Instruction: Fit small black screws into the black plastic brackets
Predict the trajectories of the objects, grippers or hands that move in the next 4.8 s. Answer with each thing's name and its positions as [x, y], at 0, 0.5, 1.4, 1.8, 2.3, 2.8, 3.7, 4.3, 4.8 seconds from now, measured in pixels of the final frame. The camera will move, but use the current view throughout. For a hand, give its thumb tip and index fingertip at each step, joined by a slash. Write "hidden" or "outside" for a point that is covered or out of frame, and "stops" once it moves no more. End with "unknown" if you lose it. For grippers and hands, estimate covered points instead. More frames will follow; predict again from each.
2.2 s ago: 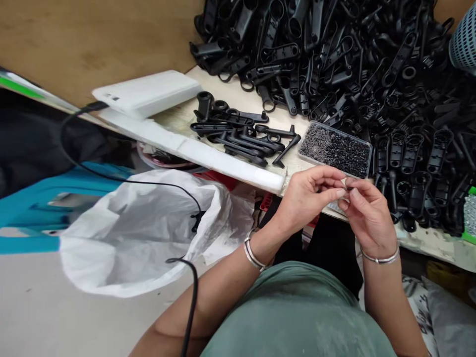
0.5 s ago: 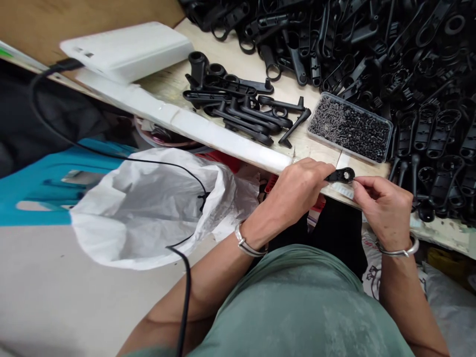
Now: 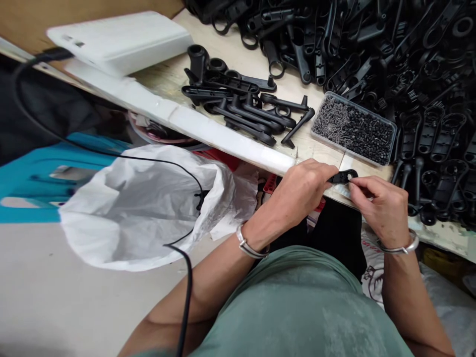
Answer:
right hand: [283, 186]/[276, 188] [283, 188]/[280, 193] [291, 187]/[287, 188] [286, 191]/[283, 194] [282, 188]/[283, 191] [283, 184]/[282, 188] [282, 182]/[278, 186] [283, 181]/[282, 188] [282, 181]/[279, 184]

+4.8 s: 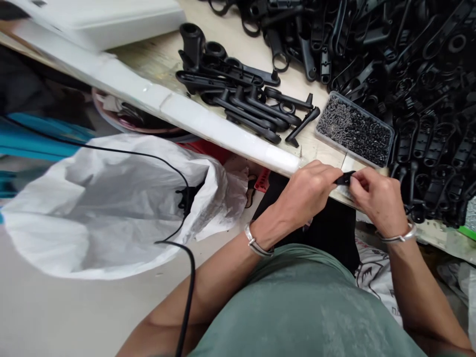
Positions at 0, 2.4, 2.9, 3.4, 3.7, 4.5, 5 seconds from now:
black plastic bracket: [303, 126] [303, 126] [322, 129] [340, 136] [351, 179] stops
left hand: [264, 181]/[269, 182] [222, 140]/[215, 134] [224, 139]/[219, 140] [244, 141]/[233, 150] [261, 176]/[255, 178] [273, 132]/[273, 146] [271, 132]/[271, 142]
right hand: [283, 181]/[280, 184] [425, 143]/[415, 124] unknown

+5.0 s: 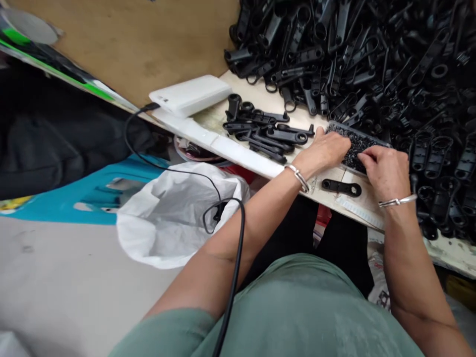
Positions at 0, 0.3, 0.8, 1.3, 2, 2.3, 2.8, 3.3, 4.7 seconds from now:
small black screw: hidden [342, 157] [374, 167] [374, 178] [360, 179] [360, 180] [356, 184] [355, 185] [348, 189]
left hand: [268, 150]/[270, 158] [273, 146]/[278, 153] [283, 161]/[278, 157] [302, 182]/[283, 172] [296, 187]/[278, 179] [299, 188]/[280, 182] [299, 190]/[282, 184] [296, 192]/[280, 185] [285, 195]/[281, 191]
right hand: [291, 156]/[289, 157] [293, 156]/[289, 155] [302, 167]/[299, 167] [296, 181]/[298, 176] [287, 184]/[286, 179] [285, 186]/[289, 181] [286, 189]/[287, 184] [284, 190]/[286, 188] [284, 194]/[283, 191]

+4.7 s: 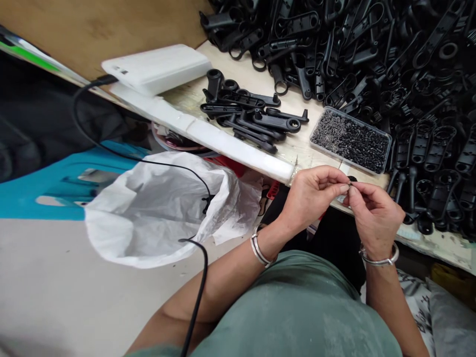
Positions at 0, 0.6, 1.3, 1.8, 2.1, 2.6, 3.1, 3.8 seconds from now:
black plastic bracket: [344, 180] [340, 182] [336, 184] [338, 181] [341, 181] [339, 178] [342, 187] [370, 194]
small black screw: [350, 184] [364, 191] [347, 186] hidden hidden hidden hidden hidden
left hand: [281, 190]/[278, 186] [268, 186]/[271, 182] [262, 187]/[261, 189] [260, 186]/[263, 191] [259, 188]/[264, 191] [259, 186]/[264, 192] [261, 188]/[265, 187] [270, 200]/[276, 198]
right hand: [280, 190]/[279, 186] [294, 195]/[295, 192] [285, 189]/[280, 191] [279, 189]/[275, 195] [280, 189]/[276, 194] [282, 188]/[282, 194] [278, 188]/[276, 191] [283, 193]/[289, 186]

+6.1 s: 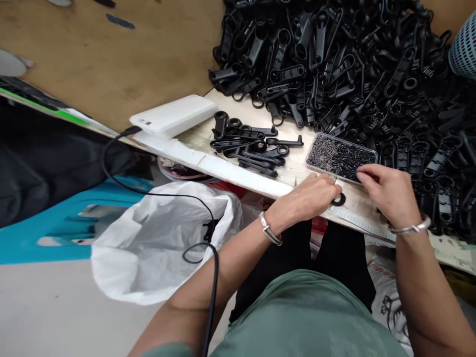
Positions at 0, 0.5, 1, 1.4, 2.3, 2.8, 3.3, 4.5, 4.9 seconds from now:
black plastic bracket: [329, 196] [321, 195] [316, 194] [316, 194] [316, 194] [316, 194] [321, 195] [315, 195] [317, 193]
small black screw: hidden hidden [345, 170] [345, 168] [332, 162] [339, 175] [341, 183] hidden [331, 188]
left hand: [263, 194]/[262, 200] [256, 197]/[251, 199] [249, 158]/[253, 167] [250, 155]/[254, 162] [265, 166]/[270, 168] [269, 179]/[270, 179] [257, 200]/[261, 190] [248, 202]/[255, 202] [247, 204]/[253, 201]
right hand: [290, 175]/[284, 175] [276, 171]/[274, 172] [289, 173]/[285, 174] [288, 173]/[289, 168] [269, 164]/[272, 164] [270, 180]/[272, 177] [277, 191]/[276, 187] [266, 198]/[265, 202] [279, 195]/[272, 196]

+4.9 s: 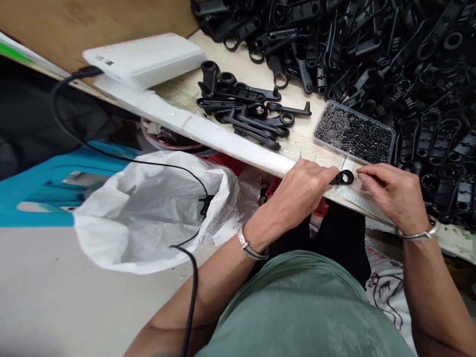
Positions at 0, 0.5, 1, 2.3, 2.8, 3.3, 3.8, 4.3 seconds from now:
black plastic bracket: [338, 178] [340, 178] hidden [347, 182] [347, 182] [347, 182] [347, 182] [340, 180]
small black screw: [357, 173] [363, 186] [364, 185] [365, 191] [363, 188] [358, 194] [357, 191] [356, 186]
left hand: [254, 185]/[260, 182] [262, 186]/[265, 183] [278, 189]/[290, 184] [272, 191]/[280, 177] [274, 191]/[282, 175] [273, 193]/[285, 179] [274, 194]/[284, 181] [255, 185]/[262, 182]
right hand: [291, 177]/[283, 178] [290, 189]/[288, 185] [282, 191]/[287, 186] [287, 193]/[291, 190] [286, 193]/[287, 184] [283, 197]/[290, 191] [282, 195]/[277, 194] [289, 188]/[285, 194]

